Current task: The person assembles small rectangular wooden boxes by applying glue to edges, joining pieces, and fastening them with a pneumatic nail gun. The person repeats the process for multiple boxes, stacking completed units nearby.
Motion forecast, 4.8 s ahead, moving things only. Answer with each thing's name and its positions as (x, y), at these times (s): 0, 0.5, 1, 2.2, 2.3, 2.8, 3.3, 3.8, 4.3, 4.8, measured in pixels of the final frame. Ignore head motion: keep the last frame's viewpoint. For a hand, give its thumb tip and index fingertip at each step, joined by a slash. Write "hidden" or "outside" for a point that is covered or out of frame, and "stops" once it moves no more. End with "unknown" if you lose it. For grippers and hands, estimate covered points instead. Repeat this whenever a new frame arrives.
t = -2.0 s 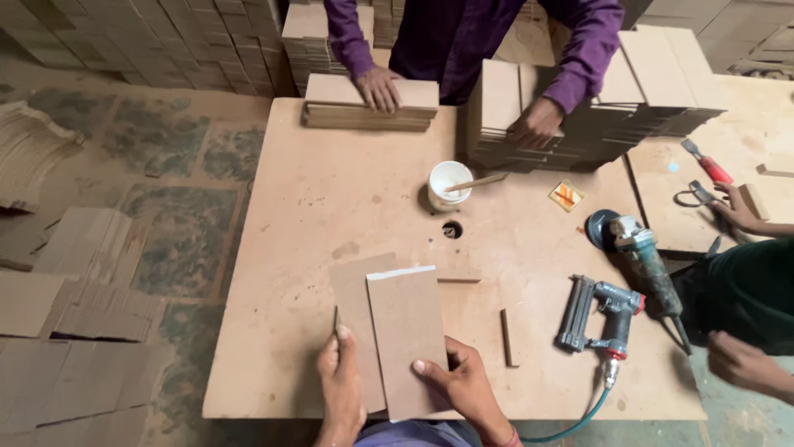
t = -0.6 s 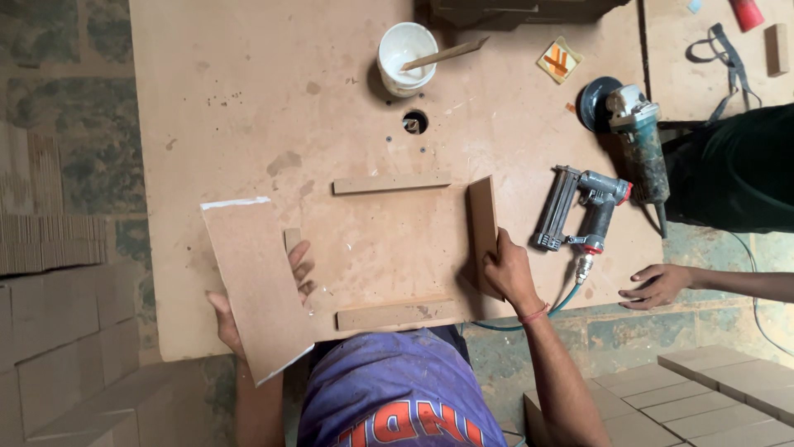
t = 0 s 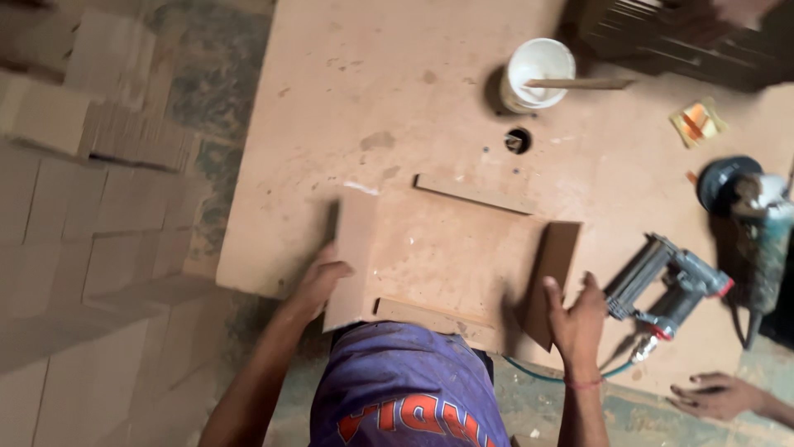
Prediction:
short wooden board with glued ends: (550, 284) (551, 285) (551, 285) (551, 285) (551, 285) (551, 285) (551, 285) (556, 270) stops
short wooden board with glued ends: (351, 258) (363, 237) (366, 229) (356, 237) (355, 237) (355, 224) (368, 222) (380, 217) (387, 213) (385, 203)
long wooden board: hidden hidden outside (453, 179) (455, 185) (450, 182) (465, 177) (498, 182) (496, 179) (492, 173)
left hand: (349, 267)/(359, 239) (359, 254)/(359, 216) (373, 269)/(358, 230) (380, 209)/(364, 172) (382, 203)/(365, 159) (377, 198)/(377, 157) (373, 195)/(377, 157) (377, 189)/(383, 153) (378, 186)/(389, 150) (377, 186)/(387, 148)
right hand: (549, 283)/(592, 275) (537, 192)/(591, 155) outside (548, 212)/(538, 190) (548, 216)/(538, 193) (536, 218)/(527, 194) (520, 211)/(525, 188) (567, 257)/(589, 216) (565, 256)/(583, 206) (565, 246)/(583, 202)

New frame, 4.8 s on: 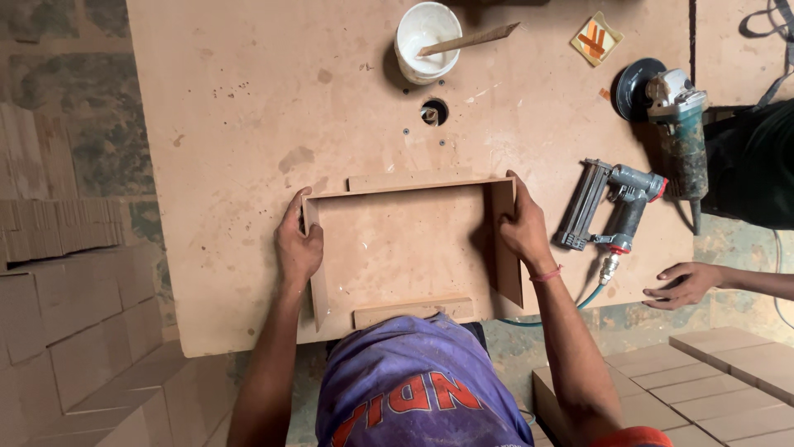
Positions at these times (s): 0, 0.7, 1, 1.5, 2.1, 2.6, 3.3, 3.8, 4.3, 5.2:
short wooden board with glued ends: (506, 242) (506, 243) (509, 240) (521, 215) stops
short wooden board with glued ends: (314, 261) (310, 264) (299, 269) (274, 272) (274, 272) (274, 272) (274, 272) (274, 272) (274, 272) (327, 226)
long wooden board: (409, 189) (413, 190) (424, 157) stops
long wooden board: hidden hidden hidden outside outside outside (482, 252) (432, 334) (446, 306) (434, 293)
left hand: (310, 226)/(306, 186) (312, 228)/(307, 192) (321, 223)/(302, 192) (264, 251)/(271, 227) (255, 262)/(248, 246) (255, 271)/(248, 254) (294, 248)/(288, 218) (319, 307)/(340, 254) (340, 298)/(359, 265) (332, 324)/(337, 279)
right hand: (507, 218)/(510, 171) (506, 218)/(508, 176) (499, 207)/(523, 169) (328, 2)/outside outside outside (484, 277)/(500, 261) (441, 329)/(459, 318) (452, 303)/(463, 291) (438, 292)/(457, 295)

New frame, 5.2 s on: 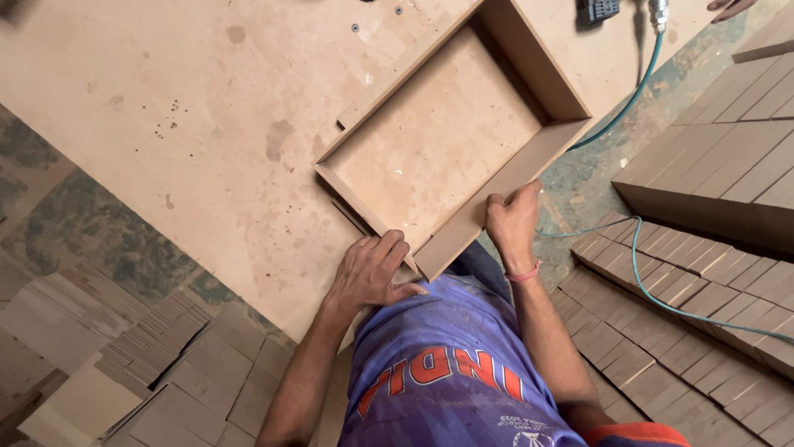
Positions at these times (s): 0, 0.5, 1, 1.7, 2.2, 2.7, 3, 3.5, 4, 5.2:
short wooden board with glued ends: (360, 212) (361, 209) (350, 213) (363, 232) stops
long wooden board: (499, 199) (505, 195) (500, 191) (524, 202) (513, 210) (518, 202) (516, 204) (522, 203) (541, 200) (543, 197)
grey and red pneumatic nail gun: (614, 7) (614, 7) (614, 7) (614, 7) (614, 7) (614, 7) (614, 7) (614, 7) outside (618, 103)
left hand: (428, 292)/(403, 250) (431, 290)/(405, 247) (411, 277)/(400, 252) (471, 256)/(456, 230) (611, 140)/(571, 137) (594, 126)/(567, 133) (588, 125)/(563, 132) (594, 126)/(571, 106) (586, 128)/(593, 94) (587, 130)/(599, 96)
right hand: (500, 194)/(519, 185) (501, 193)/(524, 184) (484, 193)/(530, 168) (567, 160)/(571, 147) (587, 139)/(580, 128) (577, 131)/(573, 122) (575, 129)/(572, 123) (572, 129)/(573, 123) outside (637, 114)/(623, 113)

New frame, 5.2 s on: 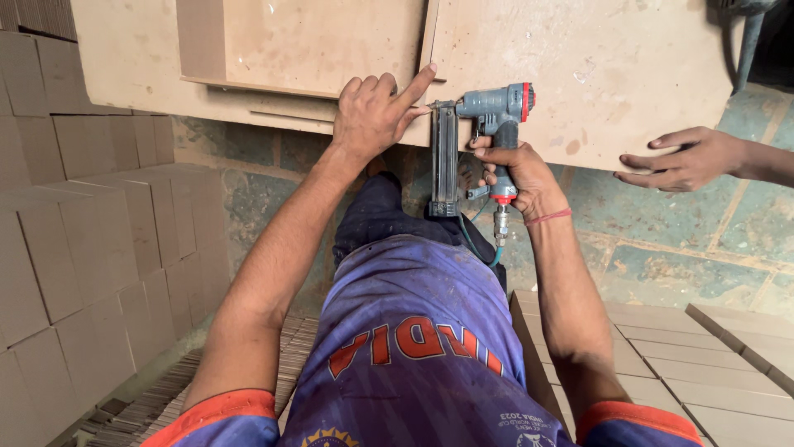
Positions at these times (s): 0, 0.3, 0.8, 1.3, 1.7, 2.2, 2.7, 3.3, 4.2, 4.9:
grey and red pneumatic nail gun: (481, 134) (481, 135) (483, 135) (483, 137) (486, 136) (486, 137) (531, 108) (454, 169) (457, 169) (452, 172)
left hand: (422, 113)/(432, 66) (423, 113)/(434, 66) (419, 106)/(432, 61) (416, 103)/(433, 60) (410, 101)/(429, 63) (410, 101)/(431, 62) (406, 110)/(414, 73) (429, 159)/(420, 152) (426, 163)/(415, 144) (419, 170)/(409, 150)
right hand: (479, 152)/(474, 144) (479, 155)/(475, 147) (478, 162)/(475, 149) (481, 166)/(477, 150) (481, 168)/(478, 150) (481, 168)/(479, 150) (524, 139)/(521, 104) (458, 227)/(453, 161) (459, 241)/(454, 165) (459, 243)/(451, 168)

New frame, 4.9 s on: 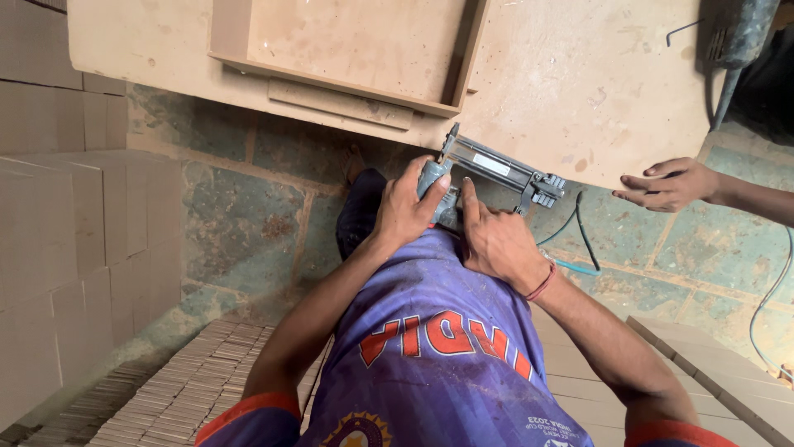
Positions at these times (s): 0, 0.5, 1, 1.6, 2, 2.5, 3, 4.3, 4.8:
grey and red pneumatic nail gun: (478, 184) (532, 149) (556, 99) (544, 47) (514, 42) (510, 44) (511, 46) (540, 40) outside
left hand: (445, 178)/(433, 157) (366, 132)/(351, 93) (365, 81)/(359, 53) outside outside outside outside outside (500, 27)/outside
right hand: (472, 250)/(472, 178) (517, 174)/(542, 143) (547, 108)/(558, 111) (544, 53)/(540, 54) (517, 52)/(514, 47) (512, 59)/(510, 46) (513, 64)/(513, 47) (537, 57)/(536, 34) outside

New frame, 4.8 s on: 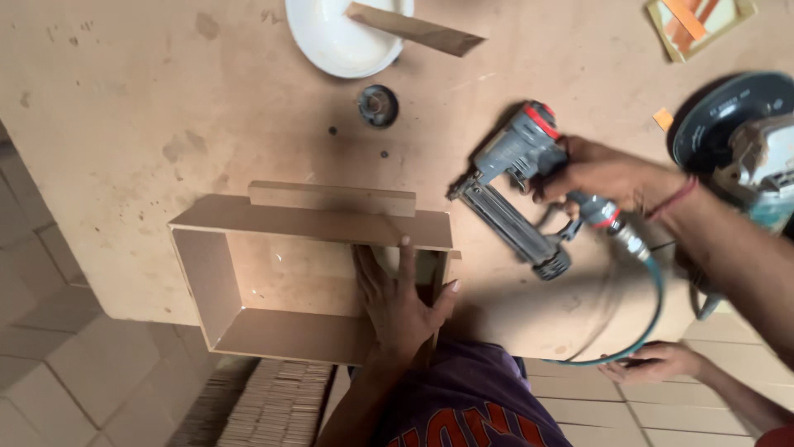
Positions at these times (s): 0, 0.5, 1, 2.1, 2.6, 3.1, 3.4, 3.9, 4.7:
grey and red pneumatic nail gun: (527, 180) (512, 161) (518, 159) (534, 184) (535, 183) (538, 174) (525, 204) (479, 240) (445, 221)
left hand: (456, 287)/(404, 238) (469, 288)/(423, 239) (471, 289)/(427, 241) (473, 292)/(428, 242) (473, 291)/(429, 243) (473, 290)/(425, 242) (450, 304)/(394, 256) (193, 289)/(128, 247) (191, 273)/(154, 222)
right hand: (540, 199)/(531, 180) (522, 174)/(519, 166) (530, 174)/(527, 165) (553, 205)/(552, 201) (551, 205)/(553, 199) (563, 195)/(570, 184) (551, 240)/(544, 188) (497, 276)/(514, 220) (438, 260)/(455, 238)

